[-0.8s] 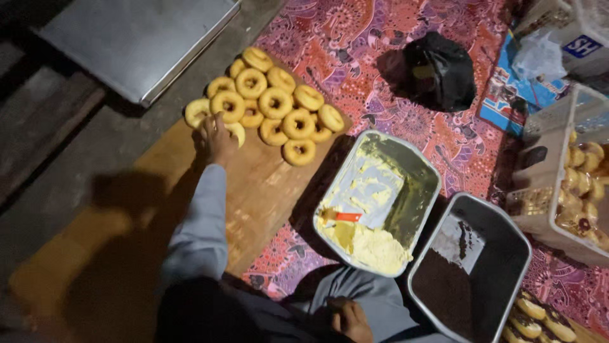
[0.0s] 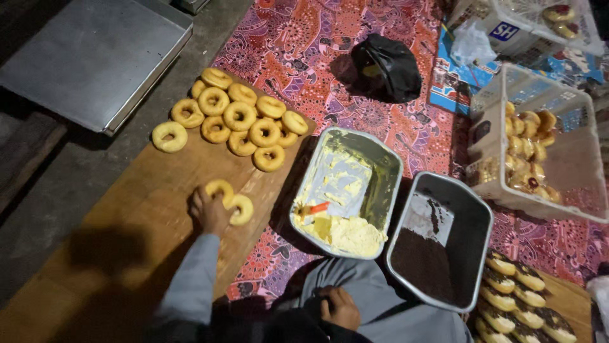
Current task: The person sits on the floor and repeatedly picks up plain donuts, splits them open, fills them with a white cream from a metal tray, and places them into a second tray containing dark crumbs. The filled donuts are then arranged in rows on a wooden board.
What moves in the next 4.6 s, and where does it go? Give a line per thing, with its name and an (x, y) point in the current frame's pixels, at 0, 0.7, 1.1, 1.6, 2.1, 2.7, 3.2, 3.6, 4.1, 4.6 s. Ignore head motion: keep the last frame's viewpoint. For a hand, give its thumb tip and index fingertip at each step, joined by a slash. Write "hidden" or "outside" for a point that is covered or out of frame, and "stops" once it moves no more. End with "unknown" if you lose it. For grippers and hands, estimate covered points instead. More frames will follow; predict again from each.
pale ring donut: (239, 209) (357, 286) (352, 231) (348, 236) (329, 264) (397, 278) (419, 260) (483, 298) (559, 306) (559, 310)
golden ring donut: (219, 191) (327, 281) (304, 270) (306, 257) (305, 267) (344, 272) (354, 288) (342, 284) (331, 281) (357, 293)
left hand: (234, 207)/(221, 190) (306, 279)/(311, 265) (282, 256)/(303, 254) (285, 253)/(301, 244) (292, 249)/(314, 245) (333, 261)/(346, 254) (338, 275)/(354, 273) (325, 270)/(340, 271) (317, 264)/(335, 269) (341, 275)/(356, 280)
right hand: (324, 300)/(323, 293) (353, 293)/(354, 274) (342, 237)/(343, 225) (332, 248)/(333, 234) (331, 271)/(331, 255) (370, 291)/(382, 265) (407, 262)/(409, 251) (494, 305)/(483, 291) (563, 311)/(567, 306) (459, 321)/(451, 301)

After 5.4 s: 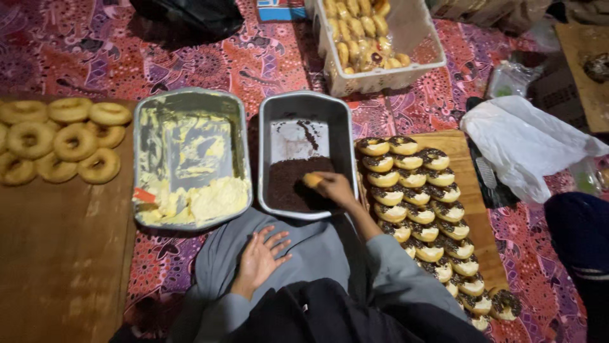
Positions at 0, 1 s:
golden ring donut: (314, 180) (428, 146)
left hand: (254, 233)/(272, 228) (237, 238)/(257, 232)
right hand: (322, 183)/(316, 176) (441, 147)/(444, 145)

